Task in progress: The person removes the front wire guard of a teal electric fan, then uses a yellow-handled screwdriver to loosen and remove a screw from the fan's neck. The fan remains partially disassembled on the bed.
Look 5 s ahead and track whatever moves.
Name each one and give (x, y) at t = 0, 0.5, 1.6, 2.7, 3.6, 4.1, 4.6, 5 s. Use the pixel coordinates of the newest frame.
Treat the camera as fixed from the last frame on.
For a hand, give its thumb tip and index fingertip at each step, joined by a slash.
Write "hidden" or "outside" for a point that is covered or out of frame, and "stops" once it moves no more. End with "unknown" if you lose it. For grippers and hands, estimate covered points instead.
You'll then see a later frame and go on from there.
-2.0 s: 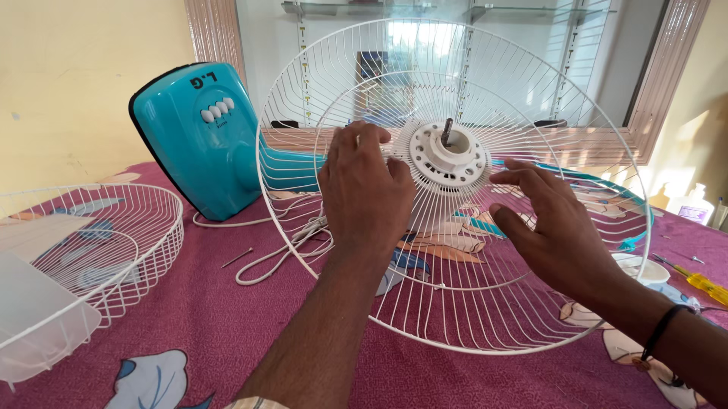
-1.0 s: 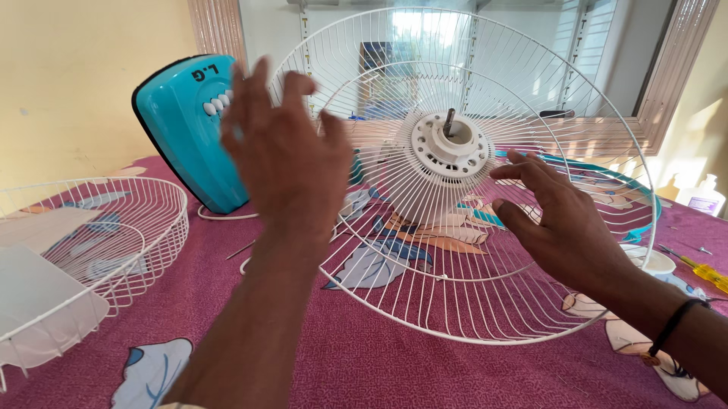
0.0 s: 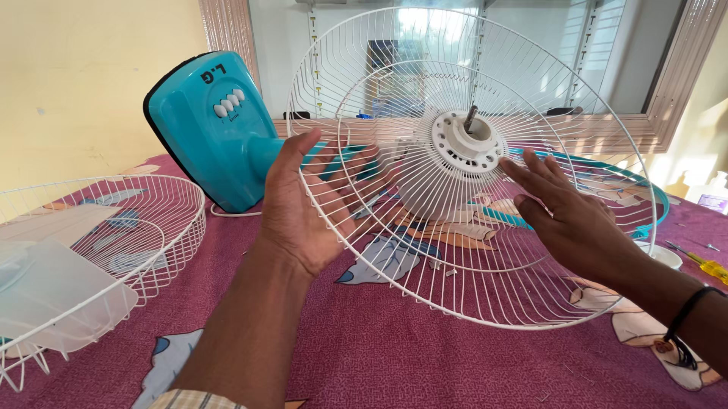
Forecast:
teal table fan with white motor and rear wire guard: (409, 166) (403, 167) (408, 168) (424, 159) (424, 164) (417, 153) (413, 158) (415, 162)
left hand: (312, 129)/(353, 134) (285, 161)/(302, 162) (276, 158)/(298, 167) (346, 113)/(330, 123) (303, 123)/(331, 147) (352, 168)/(343, 138) (353, 181)/(354, 136) (351, 187)/(347, 172)
right hand: (517, 201)/(501, 159) (572, 182)/(573, 157) (609, 225)/(582, 228) (701, 154)/(644, 169) outside/(636, 133) (694, 126)/(620, 149) outside/(647, 141) outside/(680, 144)

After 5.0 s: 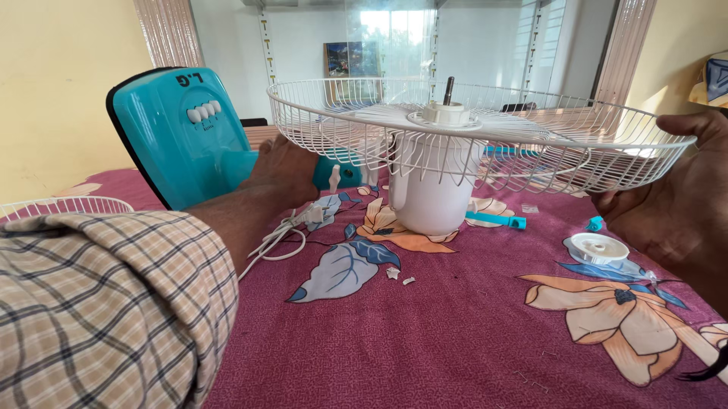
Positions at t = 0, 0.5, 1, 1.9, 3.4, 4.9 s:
teal table fan with white motor and rear wire guard: (373, 165) (382, 172) (373, 168) (371, 167) (344, 179) (343, 183)
white plastic wing knob: (334, 178) (334, 178) (334, 178) (334, 178) (349, 164) (351, 167)
left hand: (312, 192)/(309, 177) (332, 213)/(336, 163) (328, 213)/(321, 160) (338, 211)/(339, 149) (330, 215)/(325, 170) (328, 212)/(322, 174)
right hand: (670, 121)/(615, 140) (679, 73)/(613, 117) (695, 32)/(611, 102) (669, 33)/(576, 111) (359, 157)/(371, 165) (366, 174)/(351, 163)

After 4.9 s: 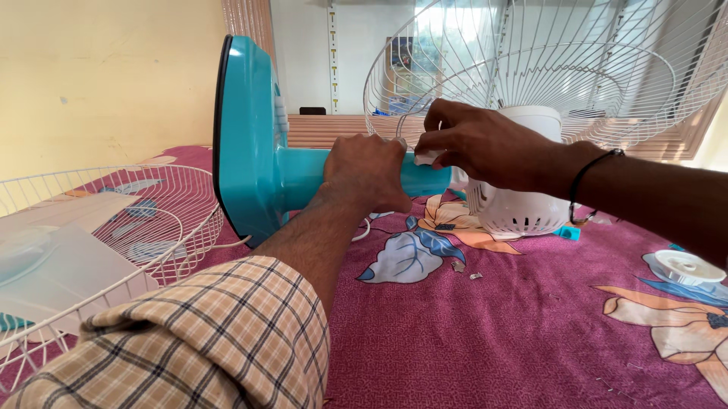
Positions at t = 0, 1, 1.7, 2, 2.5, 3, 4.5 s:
teal table fan with white motor and rear wire guard: (412, 175) (411, 174) (414, 174) (416, 184) (417, 190) stops
white plastic wing knob: (428, 158) (424, 158) (434, 152) (433, 172) (434, 175) (427, 173) (435, 182)
left hand: (395, 204)/(390, 165) (400, 205)/(389, 166) (406, 207)/(391, 171) (404, 214)/(396, 171) (401, 227)/(402, 177) stops
right hand: (439, 167)/(424, 155) (426, 140)/(439, 180) (430, 164)/(446, 169) (451, 182)/(439, 169) (479, 151)/(477, 178) (421, 169)/(443, 193) (432, 165)/(450, 175)

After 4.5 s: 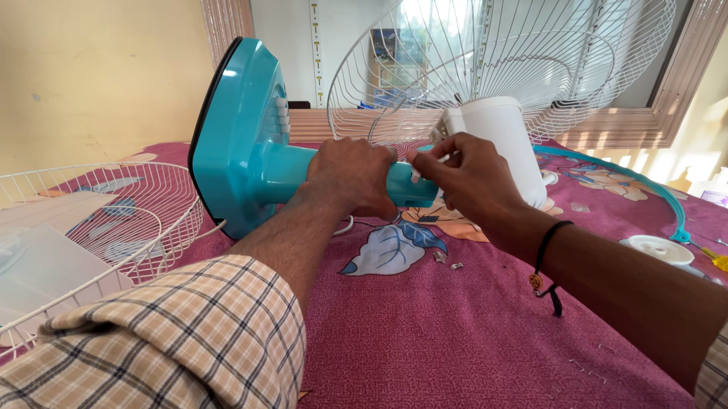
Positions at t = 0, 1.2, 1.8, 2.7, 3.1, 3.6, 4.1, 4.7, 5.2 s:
white plastic wing knob: (416, 174) (414, 164) (408, 161) (416, 163) (417, 166) (416, 163) (411, 158) (414, 161) (420, 167)
right hand: (413, 156)/(432, 166) (441, 144)/(457, 157) (413, 171)/(413, 161) (429, 147)/(443, 165) (412, 166)/(422, 169) (425, 172)/(407, 156) (441, 180)/(418, 183) (416, 171)/(412, 156) (436, 164)/(411, 170)

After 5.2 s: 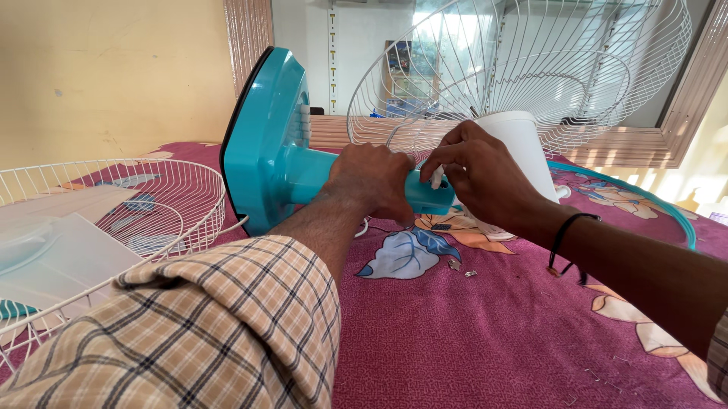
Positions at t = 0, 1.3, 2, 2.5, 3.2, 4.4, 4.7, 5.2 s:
white plastic wing knob: (437, 176) (436, 173) (440, 178) (437, 174) (436, 180) (436, 184) stops
right hand: (453, 174)/(428, 179) (484, 159)/(478, 133) (453, 176)/(432, 184) (465, 167)/(470, 158) (447, 182)/(430, 185) (446, 187)/(427, 182) (449, 199)/(426, 190) (427, 188)/(438, 200)

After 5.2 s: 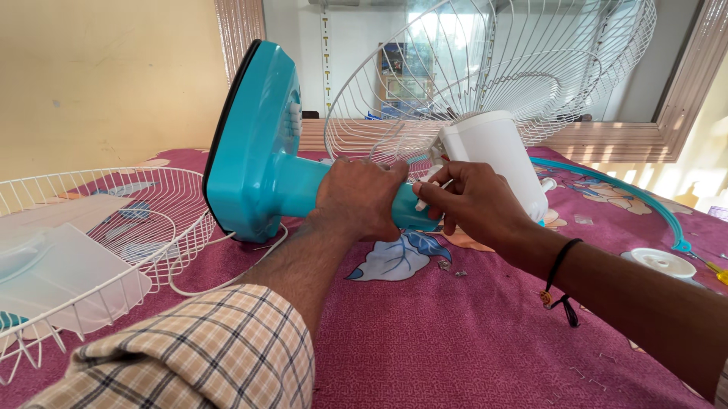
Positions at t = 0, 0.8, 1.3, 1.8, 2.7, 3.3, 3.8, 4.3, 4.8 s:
left hand: (389, 234)/(394, 179) (395, 232)/(396, 164) (397, 236)/(394, 171) (391, 230)/(390, 166) (395, 234)/(385, 173) stops
right hand: (417, 190)/(429, 201) (422, 186)/(414, 175) (419, 198)/(410, 192) (432, 171)/(441, 197) (424, 197)/(413, 182) (411, 183)/(425, 197) (431, 198)/(416, 183) (438, 202)/(419, 192) (414, 186)/(421, 179)

